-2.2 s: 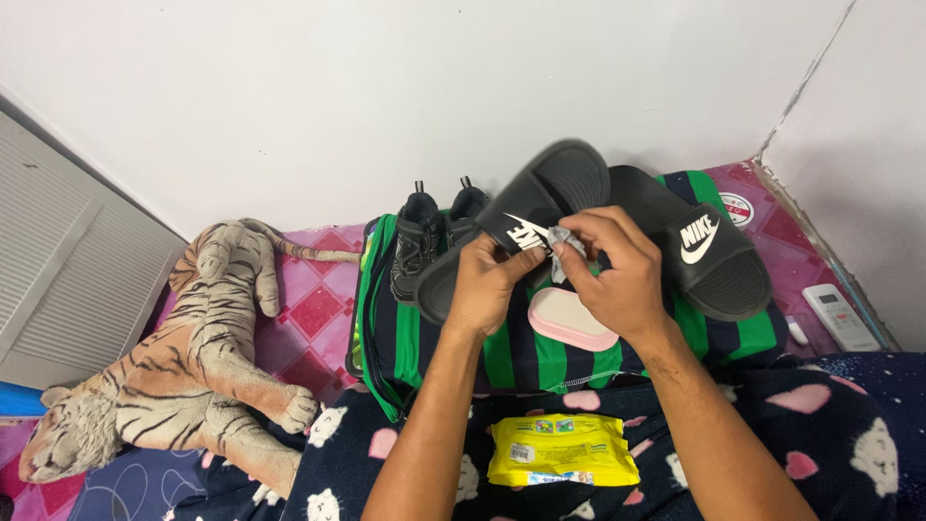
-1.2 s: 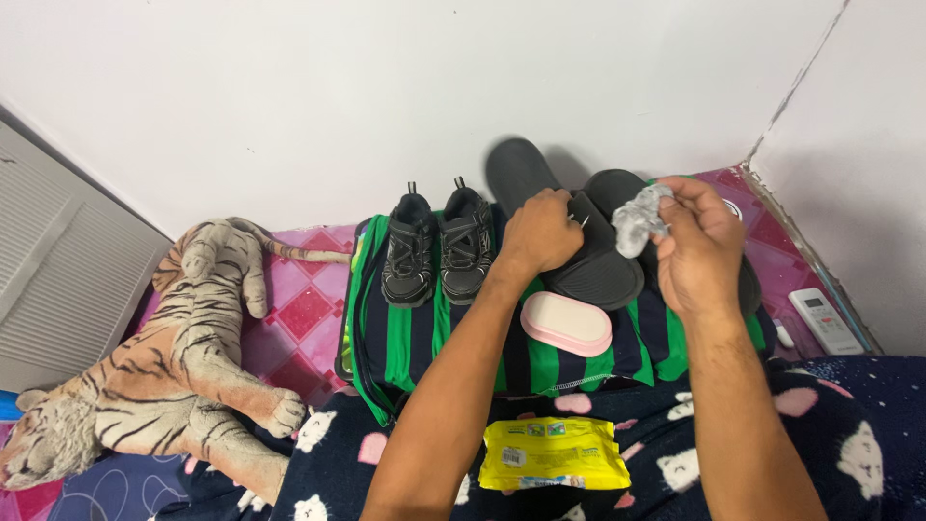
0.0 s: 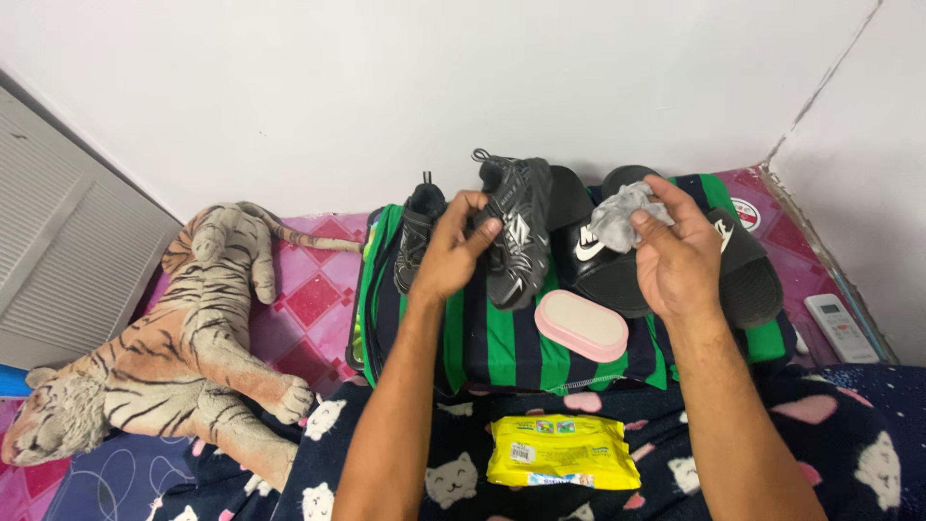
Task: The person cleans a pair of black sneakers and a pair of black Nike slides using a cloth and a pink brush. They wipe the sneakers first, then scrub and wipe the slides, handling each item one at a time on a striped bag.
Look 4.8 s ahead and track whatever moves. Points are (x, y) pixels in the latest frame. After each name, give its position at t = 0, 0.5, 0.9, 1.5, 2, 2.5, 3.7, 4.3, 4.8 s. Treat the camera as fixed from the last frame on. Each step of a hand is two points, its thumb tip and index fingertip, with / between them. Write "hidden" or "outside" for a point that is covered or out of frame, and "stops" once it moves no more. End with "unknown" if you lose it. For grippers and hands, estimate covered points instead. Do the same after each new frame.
black sneaker: (517, 229) (466, 281) (431, 291) (424, 304) (432, 309) (427, 311) (430, 314) (470, 293) (493, 254)
crumpled gray-white cloth: (625, 217) (554, 253) (498, 271) (492, 235) (514, 215) (501, 267) (496, 285) (628, 241) (638, 237)
left hand: (499, 221)/(492, 212) (472, 255)/(477, 249) (476, 253)/(478, 259) (489, 260)/(485, 270) (488, 262)/(486, 272) (480, 259)/(484, 258) (478, 262)/(486, 257) (489, 230)/(482, 234) (503, 219)/(475, 205)
right hand: (641, 217)/(648, 180) (566, 254)/(558, 226) (498, 284)/(484, 266) (494, 248)/(497, 236) (522, 225)/(515, 198) (514, 282)/(500, 256) (505, 307)/(489, 288) (640, 248)/(624, 230) (651, 246)/(638, 229)

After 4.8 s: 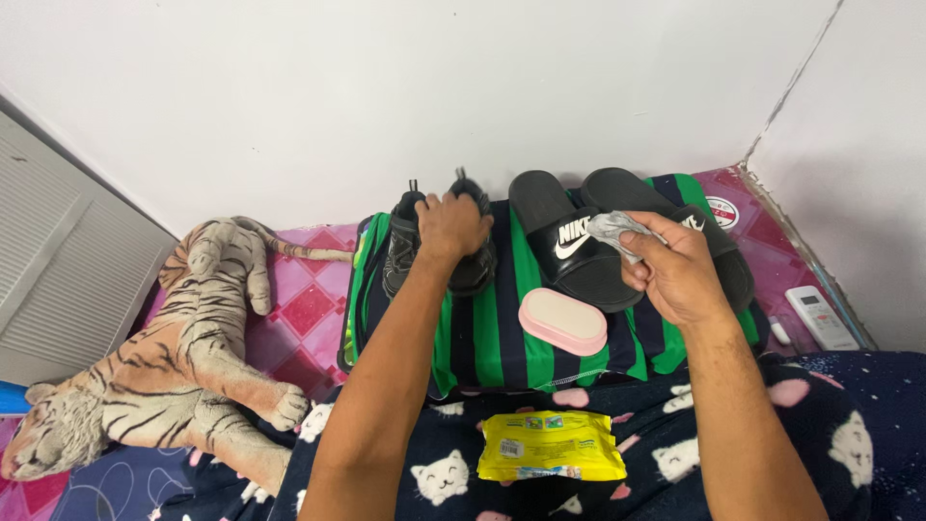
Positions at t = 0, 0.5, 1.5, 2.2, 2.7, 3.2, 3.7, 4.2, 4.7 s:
black Nike slide: (572, 240) (572, 240) (495, 222) (497, 222) (483, 225) (500, 252) (481, 227) (490, 236) (482, 251)
black sneaker: (470, 240) (454, 200) stops
crumpled gray-white cloth: (613, 230) (620, 227) (643, 219) (500, 241) (512, 216) (523, 216) (518, 233) (520, 220) (512, 218)
left hand: (489, 220)/(462, 208) (556, 214)/(543, 204) (515, 219)/(542, 176) (428, 184)/(514, 164) (431, 186)/(530, 172) (469, 210)/(559, 214) (411, 179)/(512, 164) (429, 196)/(532, 183) (450, 214)/(536, 205)
right hand: (626, 237)/(614, 222) (635, 233)/(622, 219) (684, 223)/(651, 201) (494, 315)/(498, 260) (491, 316)/(509, 236) (507, 303)/(523, 225) (490, 320)/(503, 241) (495, 314)/(513, 233) (500, 302)/(512, 227)

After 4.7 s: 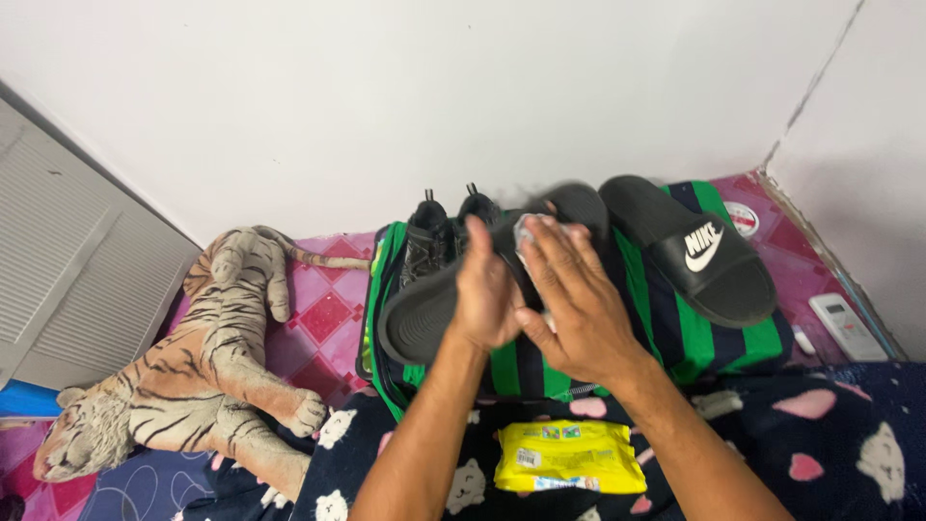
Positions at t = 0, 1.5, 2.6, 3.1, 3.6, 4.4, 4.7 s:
black Nike slide: (498, 260) (499, 302) (495, 297) (497, 299) (505, 307) (492, 312) (507, 305)
crumpled gray-white cloth: (528, 229) (528, 266) (580, 290) (599, 288) stops
pink brush: (541, 331) (541, 331) (541, 331) (578, 269) (547, 253) (497, 315) (537, 248)
left hand: (466, 223)/(552, 214) (571, 298)/(564, 261) (551, 288)/(557, 253) (554, 293)/(561, 271) (564, 300)/(565, 275) (563, 308)/(566, 280) (567, 301)/(564, 270)
right hand: (516, 312)/(528, 237) (555, 268)/(537, 248) (607, 300)/(600, 271) (650, 285)/(635, 229) (596, 249)/(576, 221) (544, 336)/(510, 297) (585, 248)/(559, 212)

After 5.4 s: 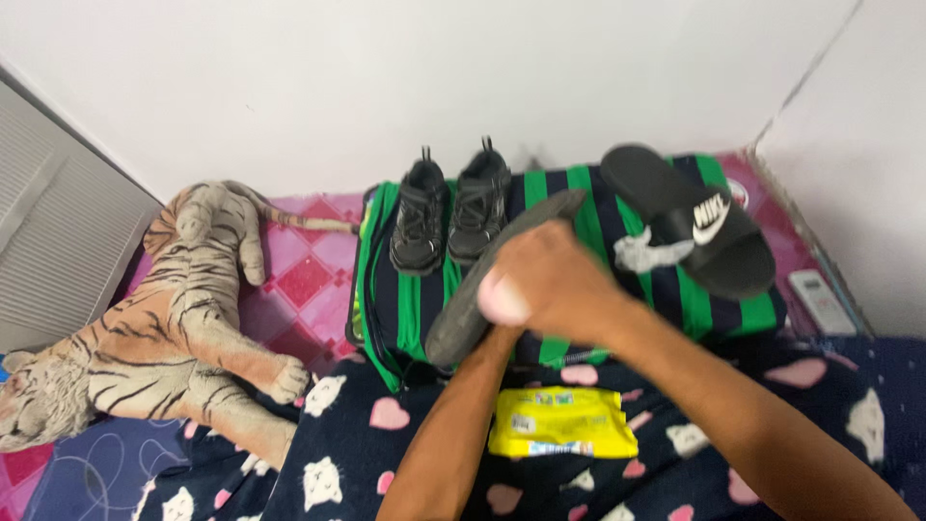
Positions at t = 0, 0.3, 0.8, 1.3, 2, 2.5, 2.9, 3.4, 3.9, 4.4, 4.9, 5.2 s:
black Nike slide: (480, 278) (500, 286) (501, 283) (502, 281) (503, 278) (496, 287) (499, 282) (499, 287) (496, 290) (501, 284) (496, 286) (505, 280)
pink brush: (505, 297) (573, 210) (567, 220) (660, 203) (672, 200) (569, 241) (600, 211) (587, 220) (591, 222) (614, 205) (610, 208) (663, 175)
left hand: (572, 273)/(558, 248) (565, 286)/(564, 258) (568, 286)/(568, 254) (557, 291)/(567, 255) (555, 289)/(569, 253) (555, 294)/(562, 263) (549, 297)/(564, 262) (548, 295)/(558, 250) (554, 296)/(564, 261) (555, 294)/(561, 258) (556, 299)/(560, 269) (555, 299)/(561, 266)
right hand: (536, 328)/(522, 276) (578, 225)/(563, 187) (583, 258)/(563, 202) (654, 223)/(663, 165) (659, 208)/(675, 171) (574, 251)/(576, 210) (599, 224)/(597, 183) (604, 227)/(597, 189) (603, 230)/(590, 193) (628, 216)/(616, 172) (617, 223)/(611, 186) (654, 192)/(662, 156)

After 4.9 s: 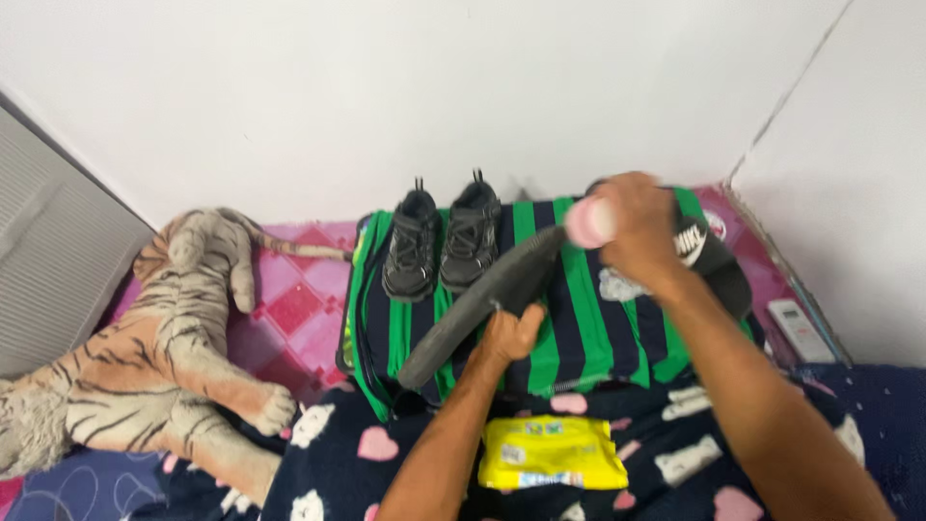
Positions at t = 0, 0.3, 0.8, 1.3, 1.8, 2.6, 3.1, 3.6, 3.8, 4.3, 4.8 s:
pink brush: (592, 221) (638, 189) (663, 212) (658, 223) (654, 226) (494, 337) (510, 318) (517, 311) (492, 315) (662, 216) (580, 288)
left hand: (544, 311)/(548, 281) (542, 312)/(548, 279) (542, 309)/(549, 263) (545, 314)/(561, 265) (546, 314)/(563, 262) (546, 299)/(537, 281) (537, 296)/(526, 277) (552, 311)/(550, 280) (550, 312)/(550, 282) (543, 302)/(547, 261) (539, 300)/(546, 262)
right hand: (600, 235)/(592, 200) (634, 204)/(640, 169) (670, 229)/(656, 188) (662, 235)/(658, 199) (658, 238)/(656, 200) (500, 343)/(484, 301) (516, 328)/(504, 296) (517, 342)/(516, 286) (506, 335)/(488, 286) (668, 231)/(658, 193) (582, 311)/(595, 256)

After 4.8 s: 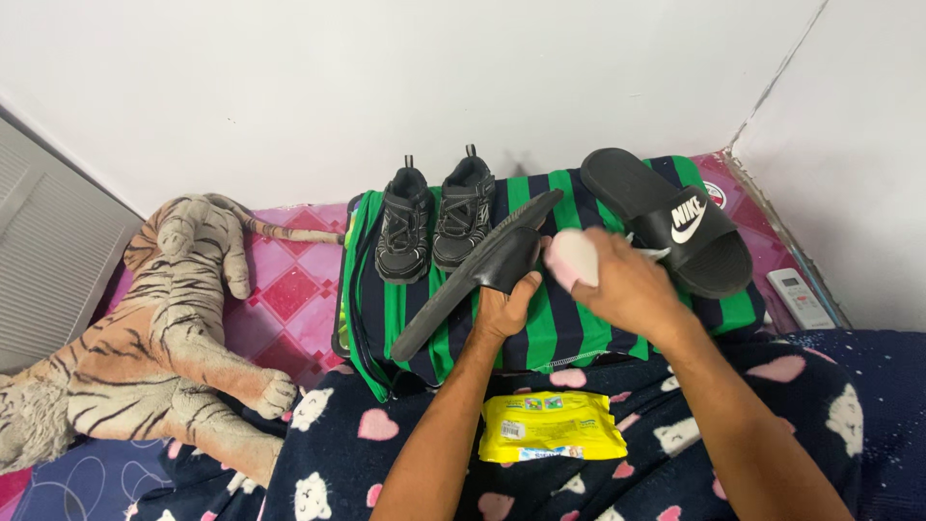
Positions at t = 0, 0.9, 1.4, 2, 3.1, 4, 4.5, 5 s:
crumpled gray-white cloth: (648, 252) (651, 202) (491, 256) (473, 272) (510, 254) (498, 266) (492, 272) (597, 201)
left hand: (534, 277)/(540, 238) (538, 277)/(538, 242) (548, 284)/(529, 252) (550, 278)/(543, 247) (543, 285)/(544, 252) (551, 289)/(554, 258) (544, 290)/(545, 257) (541, 279)/(544, 243)
right hand: (577, 287)/(590, 231) (652, 203)/(652, 180) (499, 302)/(489, 280) (507, 311)/(487, 285) (527, 282)/(522, 270) (513, 289)/(506, 277) (511, 292)/(506, 285) (614, 203)/(608, 193)

